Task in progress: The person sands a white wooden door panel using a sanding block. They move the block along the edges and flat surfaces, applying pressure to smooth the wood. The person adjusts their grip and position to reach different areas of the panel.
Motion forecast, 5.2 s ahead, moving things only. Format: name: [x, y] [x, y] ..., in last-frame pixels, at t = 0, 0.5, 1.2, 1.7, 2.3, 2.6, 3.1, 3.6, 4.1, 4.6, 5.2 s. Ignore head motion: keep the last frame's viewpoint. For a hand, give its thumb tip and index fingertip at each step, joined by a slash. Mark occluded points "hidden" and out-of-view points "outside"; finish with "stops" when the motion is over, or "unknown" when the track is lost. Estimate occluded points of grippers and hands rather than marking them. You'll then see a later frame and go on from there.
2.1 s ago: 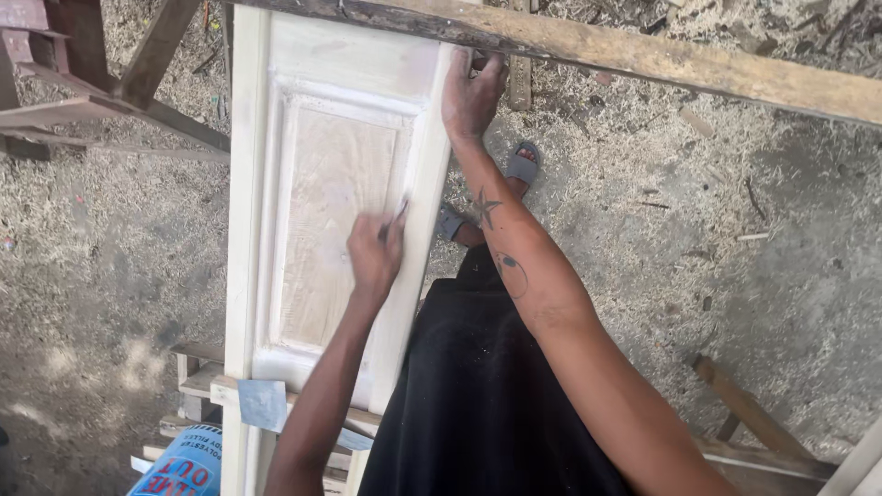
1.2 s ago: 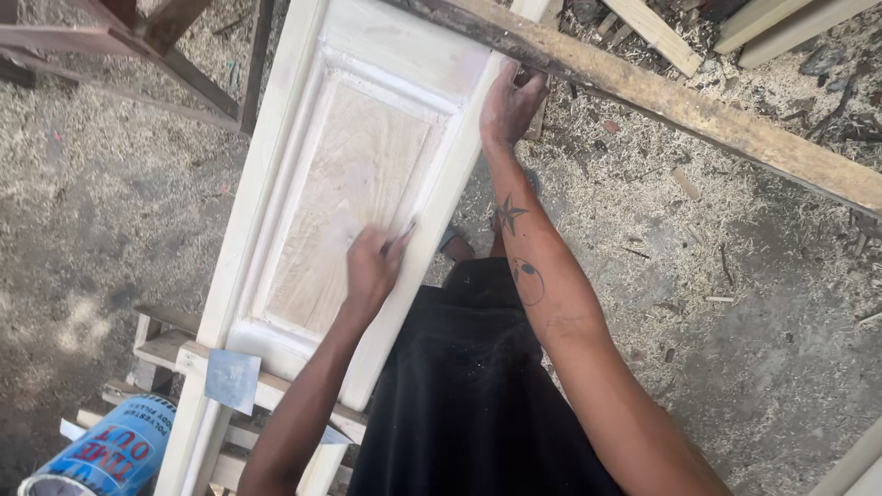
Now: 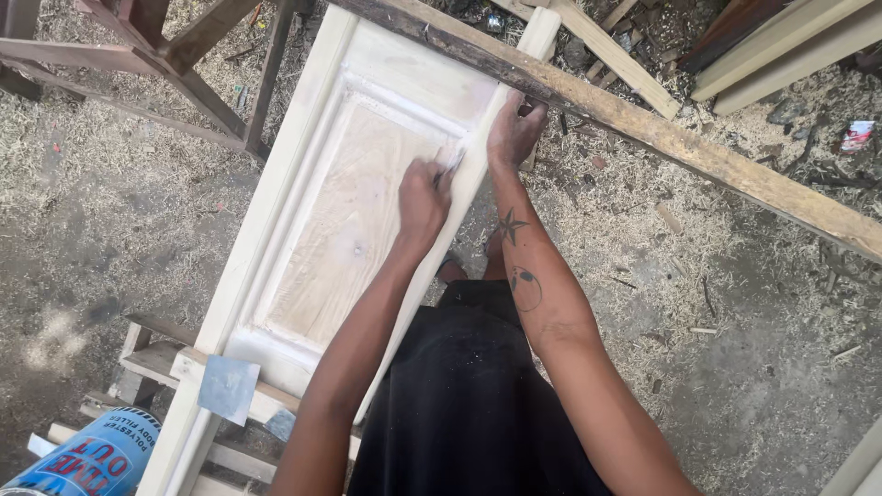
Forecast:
small folded sandpaper piece: [448, 161] [399, 262] [368, 329] [435, 195] [454, 149] [405, 257] [429, 202] [372, 310] [464, 120] [382, 246] [395, 117]
left hand: [445, 179]/[439, 181] [402, 264]/[397, 262] [370, 330]/[364, 329] [428, 211]/[422, 213] [450, 165]/[447, 165] [400, 265]/[396, 266] [425, 211]/[422, 212] [376, 312]/[372, 311] [459, 134]/[455, 140] [380, 251]/[378, 251] [363, 166]/[357, 162]
right hand: [518, 86]/[525, 97] [519, 86]/[528, 92] [517, 87]/[526, 93] [518, 89]/[524, 97] [520, 87]/[530, 93] [519, 82]/[524, 87] [520, 83]/[525, 87] [520, 80]/[525, 89] [518, 79]/[528, 87] [441, 184]/[454, 157] [399, 139]/[392, 122]

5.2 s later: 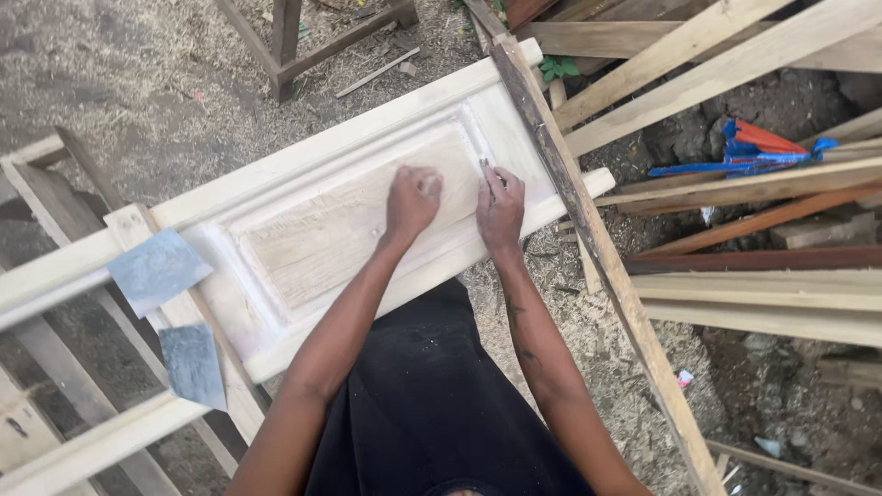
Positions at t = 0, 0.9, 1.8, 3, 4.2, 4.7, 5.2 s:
small folded sandpaper piece: [488, 169] [483, 161] [472, 152] [511, 96] [262, 224] [381, 162] [351, 181]
left hand: [436, 182]/[431, 175] [357, 166]/[351, 166] [350, 160]/[343, 161] [357, 170]/[349, 171] [299, 301]/[302, 306] stops
right hand: [479, 186]/[482, 171] [480, 162]/[482, 161] [470, 152]/[470, 149] [513, 114]/[513, 115] [298, 224]/[268, 220] [407, 182]/[381, 163] [374, 182]/[351, 183]

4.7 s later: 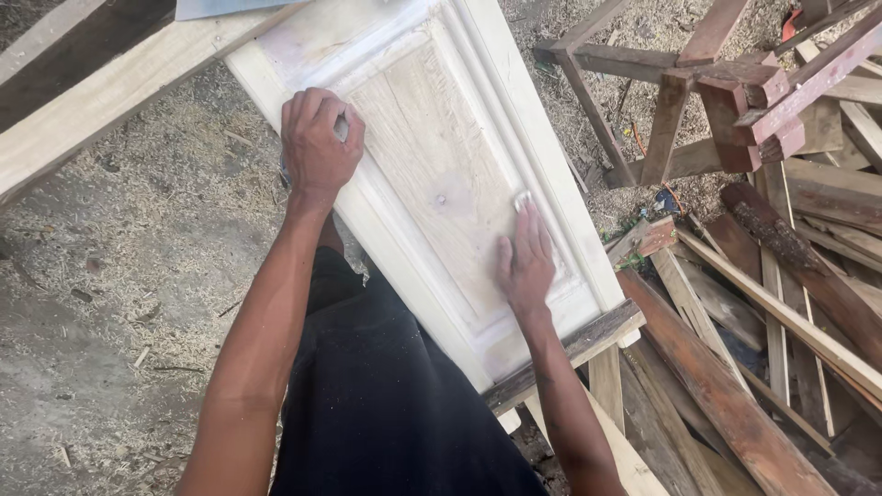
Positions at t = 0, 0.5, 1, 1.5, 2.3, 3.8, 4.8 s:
small folded sandpaper piece: [524, 204] [505, 174] [447, 63] [432, 40] [444, 44] [449, 58] [569, 240]
right hand: [503, 234]/[523, 204] [504, 200]/[503, 175] [467, 109]/[455, 73] [458, 90]/[441, 55] [470, 101]/[452, 66] [426, 122]/[453, 74] [571, 250]/[579, 250]

